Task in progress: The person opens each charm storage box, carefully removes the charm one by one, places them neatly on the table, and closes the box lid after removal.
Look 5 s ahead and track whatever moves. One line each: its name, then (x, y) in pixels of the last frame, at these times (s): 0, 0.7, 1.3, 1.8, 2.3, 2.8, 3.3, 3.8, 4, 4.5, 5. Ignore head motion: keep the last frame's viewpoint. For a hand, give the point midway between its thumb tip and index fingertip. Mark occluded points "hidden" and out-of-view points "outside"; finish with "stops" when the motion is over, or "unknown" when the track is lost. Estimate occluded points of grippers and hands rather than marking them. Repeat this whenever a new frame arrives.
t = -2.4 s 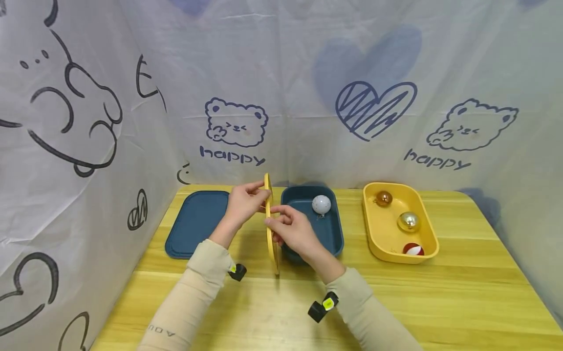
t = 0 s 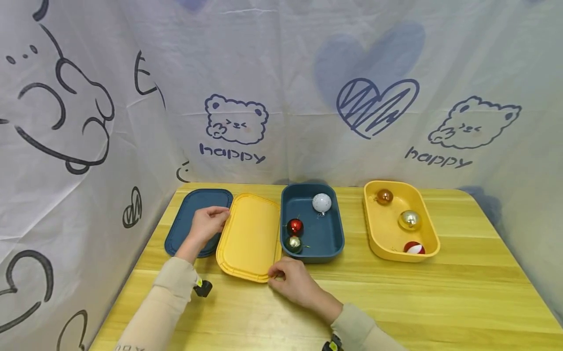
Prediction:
left hand: (231, 208) (227, 223) (230, 228) (231, 238) (238, 263) (241, 262) (241, 253) (242, 249) (242, 248) stops
right hand: (268, 274) (268, 276) (269, 276) (269, 276) (262, 275) (261, 270) (261, 262) (264, 257) stops

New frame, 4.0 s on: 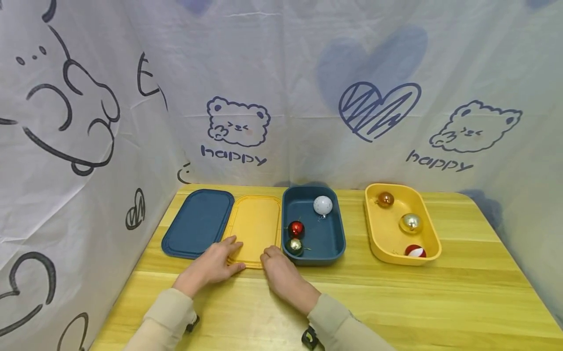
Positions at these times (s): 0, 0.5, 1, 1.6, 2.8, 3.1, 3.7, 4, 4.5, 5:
left hand: (243, 250) (244, 247) (244, 246) (244, 246) (279, 211) (283, 210) (284, 212) unknown
right hand: (266, 258) (266, 257) (266, 256) (264, 256) (301, 219) (300, 221) (297, 227) (295, 227) (296, 226) (303, 223)

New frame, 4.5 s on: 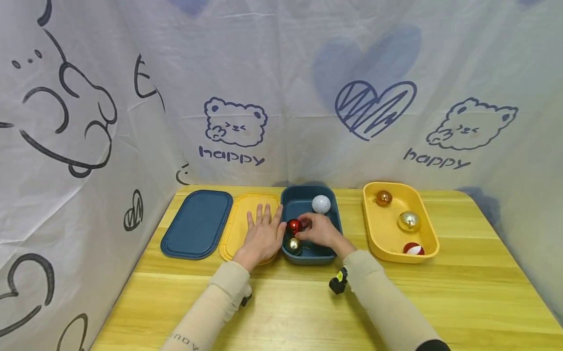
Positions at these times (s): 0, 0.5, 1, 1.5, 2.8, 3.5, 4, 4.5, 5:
shiny red ball ornament: (295, 226) (301, 222) (306, 228) (305, 246) (300, 290) stops
right hand: (295, 225) (301, 222) (304, 228) (304, 245) (299, 285) (300, 285) (304, 266) (301, 231) (294, 236)

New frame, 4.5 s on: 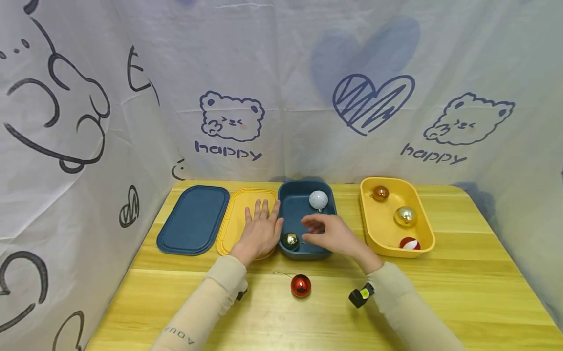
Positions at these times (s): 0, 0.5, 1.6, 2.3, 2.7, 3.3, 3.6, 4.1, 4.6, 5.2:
shiny gold ball ornament: (291, 241) (290, 240) (292, 237) (308, 236) (314, 243) (318, 251) (321, 257) (326, 269) (329, 284) (331, 290)
right hand: (298, 227) (291, 232) (289, 233) (304, 232) (310, 239) (314, 247) (317, 252) (322, 265) (323, 280) (326, 285)

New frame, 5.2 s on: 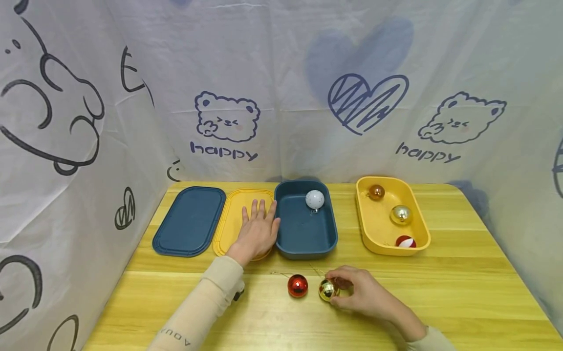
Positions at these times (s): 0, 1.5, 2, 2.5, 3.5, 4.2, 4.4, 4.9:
white ball ornament: (314, 200) (314, 200) (314, 200) (314, 200) (313, 199) (305, 202) (304, 202) (299, 202)
right hand: (323, 284) (324, 239) (319, 206) (313, 199) (307, 194) (302, 197) (301, 198) (297, 200)

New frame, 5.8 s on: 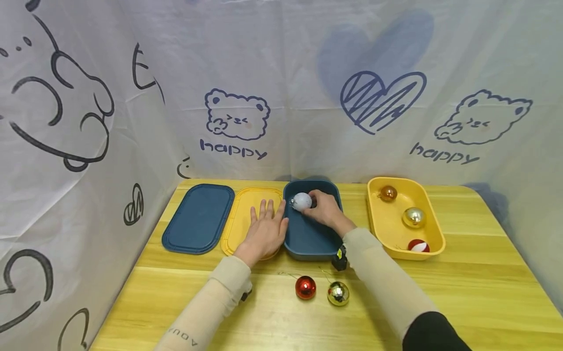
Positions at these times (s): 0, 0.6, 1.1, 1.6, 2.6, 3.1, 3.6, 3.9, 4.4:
white ball ornament: (302, 202) (304, 201) (313, 205) (326, 216) (358, 252) (369, 272) (375, 286) (374, 289) (375, 291)
right hand: (303, 201) (304, 201) (313, 205) (325, 217) (356, 250) (366, 269) (372, 281) (372, 284) (372, 285)

